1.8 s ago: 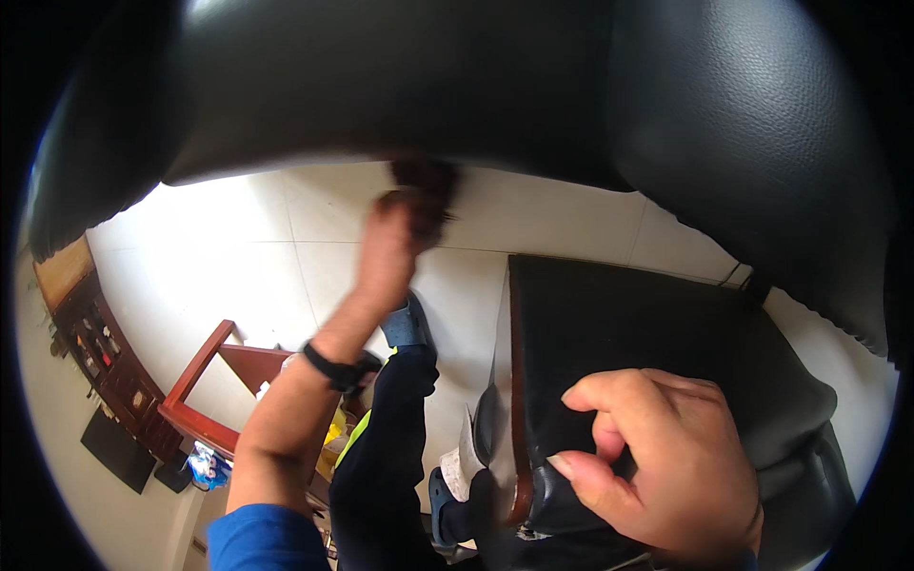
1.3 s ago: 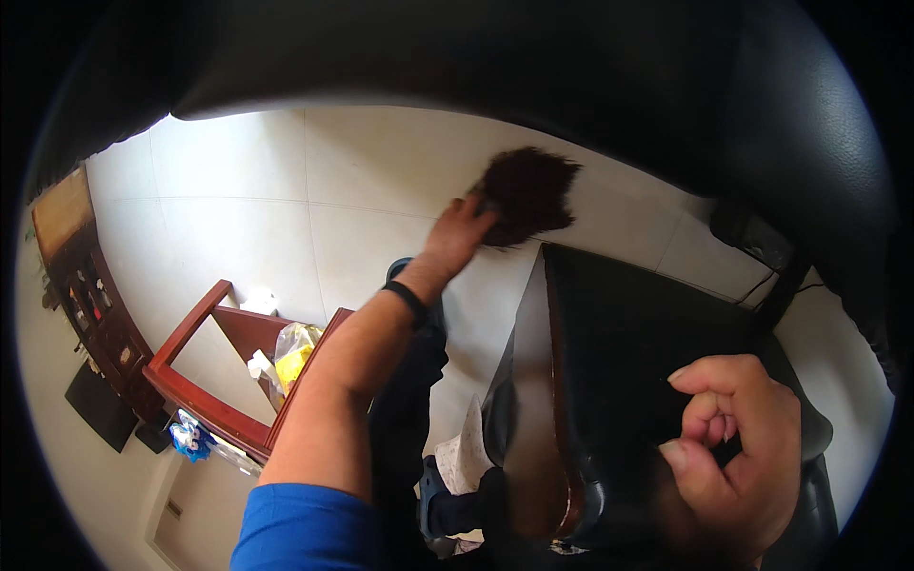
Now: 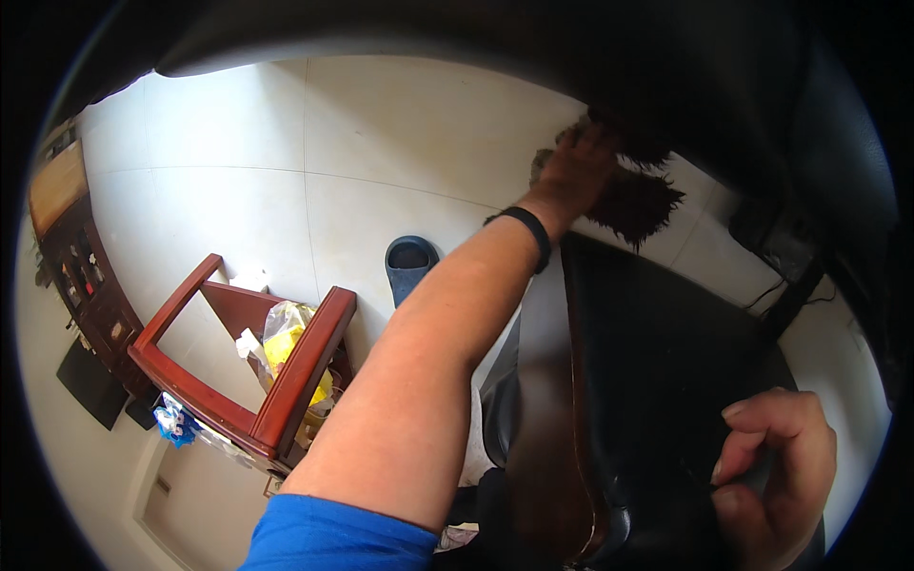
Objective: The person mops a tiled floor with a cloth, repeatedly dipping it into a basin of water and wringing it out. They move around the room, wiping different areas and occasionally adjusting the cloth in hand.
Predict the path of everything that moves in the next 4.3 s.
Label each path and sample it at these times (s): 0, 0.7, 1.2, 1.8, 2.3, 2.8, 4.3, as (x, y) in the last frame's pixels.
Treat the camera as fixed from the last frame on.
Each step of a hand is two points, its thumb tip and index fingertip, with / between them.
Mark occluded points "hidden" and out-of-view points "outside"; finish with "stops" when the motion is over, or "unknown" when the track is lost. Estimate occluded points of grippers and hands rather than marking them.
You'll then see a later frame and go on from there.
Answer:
maroon and gray frayed cloth: (617, 183) (302, 129) (440, 96) (303, 85) (356, 112) (280, 174) (194, 211)
left hand: (598, 177)/(613, 151) (290, 159)/(288, 147) (530, 156)/(520, 107) (356, 91)/(359, 72) (390, 166)/(392, 133) (324, 196)/(295, 172) (321, 416)/(318, 383)
right hand: (725, 470)/(727, 412) (724, 435)/(732, 382) (730, 437)/(737, 377) (724, 417)/(729, 365) (730, 409)/(735, 360) (734, 361)/(734, 329) (690, 487)/(720, 470)

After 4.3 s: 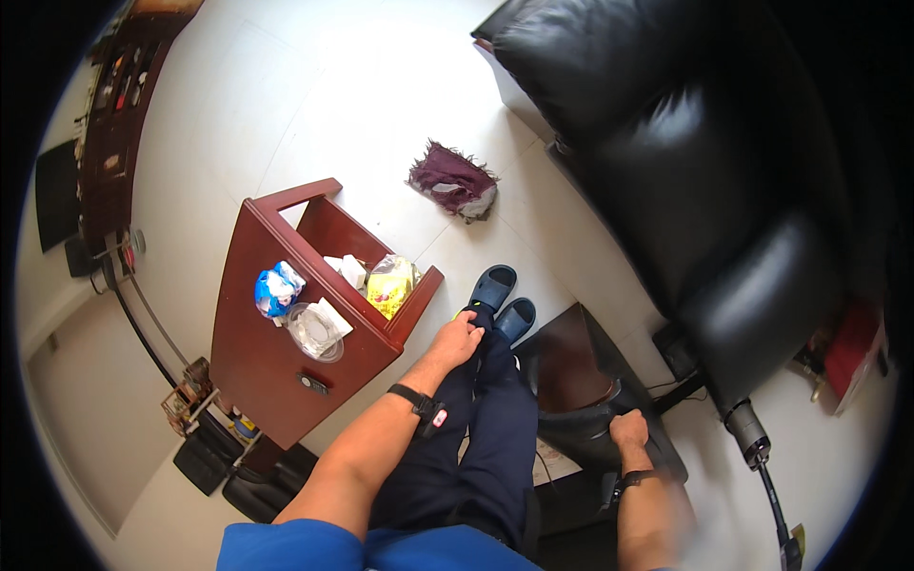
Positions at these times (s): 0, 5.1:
maroon and gray frayed cloth: (454, 181) (378, 160)
left hand: (481, 332)/(472, 316) (399, 178)/(393, 159)

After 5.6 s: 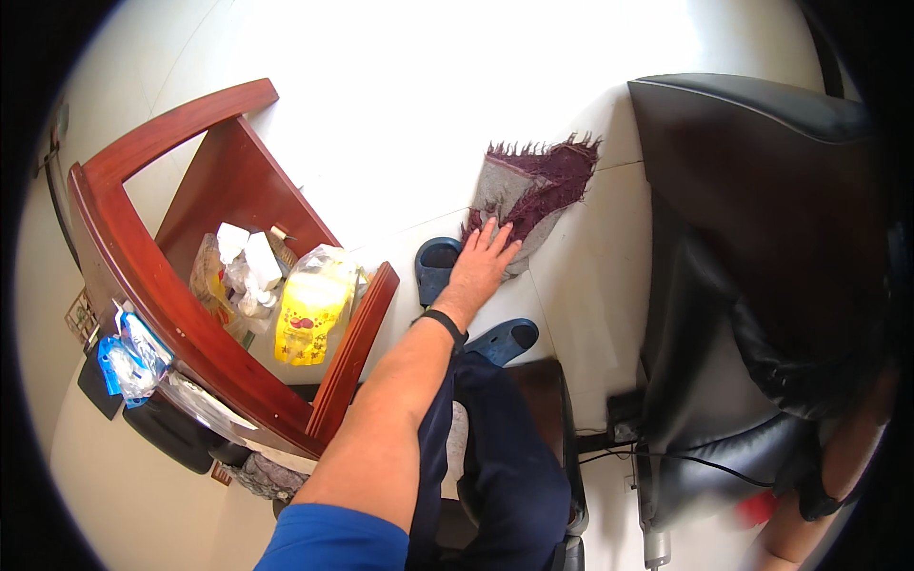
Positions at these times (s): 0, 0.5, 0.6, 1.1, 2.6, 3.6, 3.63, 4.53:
maroon and gray frayed cloth: (526, 197) (426, 106) (420, 111) (416, 123) (416, 123) (416, 123) (416, 123) (426, 124)
left hand: (493, 264)/(519, 237) (406, 178)/(420, 140) (419, 212)/(427, 172) (220, 304)/(209, 262) (107, 149)/(100, 131) (80, 152)/(59, 150) (76, 152)/(53, 154) (431, 150)/(428, 142)

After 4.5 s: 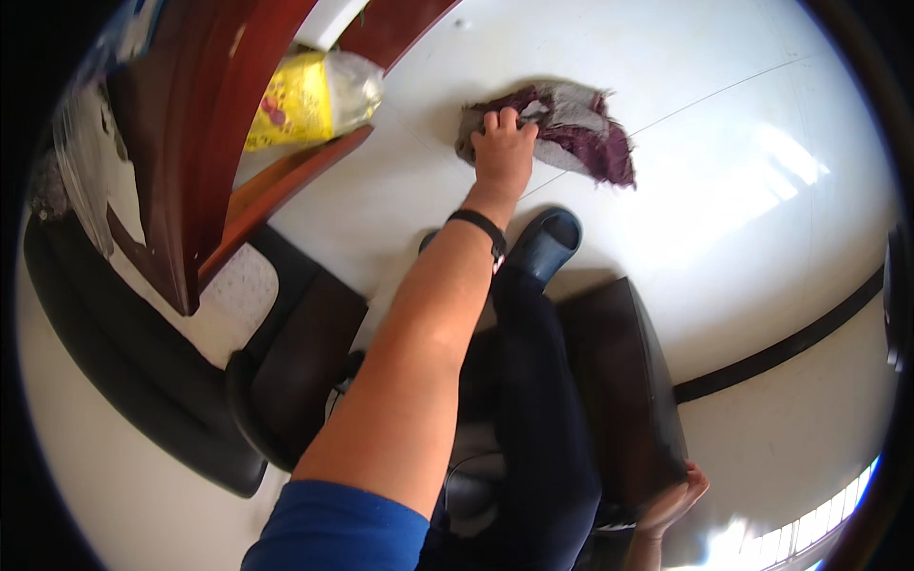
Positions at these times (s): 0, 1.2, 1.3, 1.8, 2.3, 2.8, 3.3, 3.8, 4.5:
maroon and gray frayed cloth: (550, 128) (445, 147) (467, 114) (535, 23) (511, 102) (512, 103) (510, 106) (573, 46) (636, 109)
left hand: (525, 140)/(531, 134) (448, 150)/(416, 144) (464, 116)/(433, 110) (542, 17)/outside (490, 126)/(470, 95) (472, 222)/(448, 187) (498, 143)/(441, 119) (566, 40)/(517, 19) (587, 130)/(545, 104)
right hand: (686, 481)/(689, 473) (685, 483)/(687, 472) (683, 483)/(685, 473) (673, 485)/(679, 475) (669, 483)/(679, 473) (661, 458)/(679, 448) (661, 467)/(669, 455) (653, 477)/(662, 465) (656, 467)/(666, 455)

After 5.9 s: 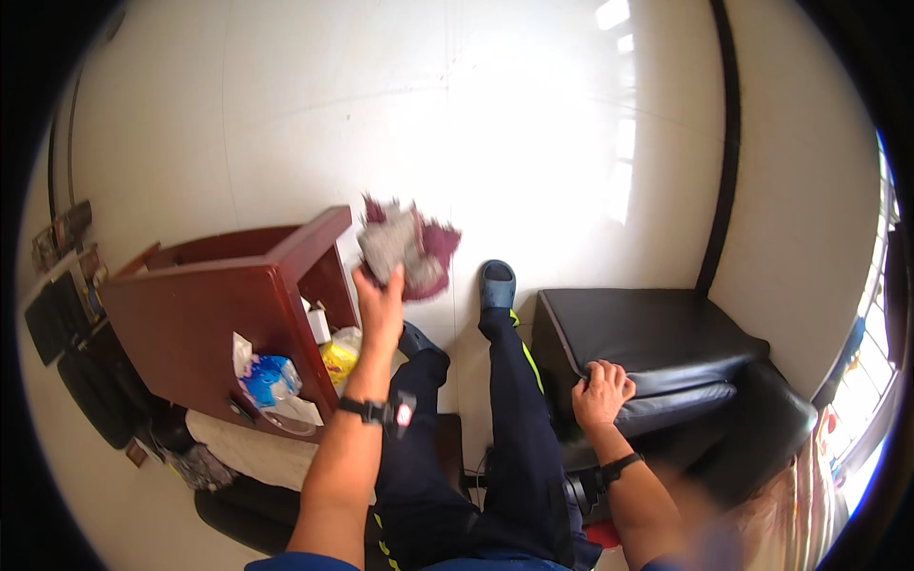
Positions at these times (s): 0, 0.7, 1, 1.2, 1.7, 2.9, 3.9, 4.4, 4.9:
maroon and gray frayed cloth: (406, 248) (465, 277) (447, 234) (466, 231) (487, 214) (487, 142) (458, 145) (334, 110) (558, 185)
left hand: (399, 267)/(368, 258) (465, 328)/(442, 285) (458, 310)/(453, 271) (481, 307)/(484, 270) (463, 287)/(460, 270) (501, 296)/(498, 290) (496, 319)/(491, 306) (490, 290)/(484, 287) (499, 298)/(497, 294)
right hand: (586, 381)/(593, 368) (516, 258)/(522, 256) (470, 257)/(509, 248) (484, 263)/(494, 267) (489, 224)/(523, 227) (517, 148)/(513, 134) (460, 153)/(484, 137) (361, 112)/(356, 98) (579, 202)/(581, 186)

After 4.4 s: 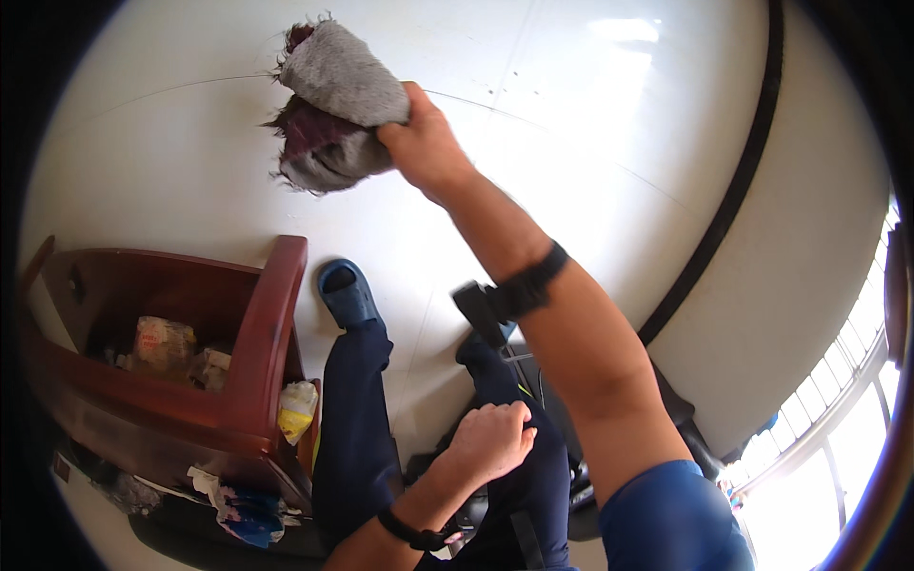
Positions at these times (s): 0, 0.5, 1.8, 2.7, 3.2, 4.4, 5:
maroon and gray frayed cloth: (336, 111) (580, 277) (362, 39) (471, 249) (380, 177) (680, 476) (848, 351)
left hand: (532, 431)/(520, 421) (527, 424)/(518, 412) (547, 430)/(538, 416) (537, 469)/(528, 462) (493, 428)/(494, 416) outside/(329, 568) outside
right hand: (382, 129)/(376, 95) (595, 297)/(599, 275) (441, 59)/(437, 27) (453, 273)/(480, 264) (398, 231)/(379, 188) (710, 495)/(715, 461) (847, 414)/(848, 355)

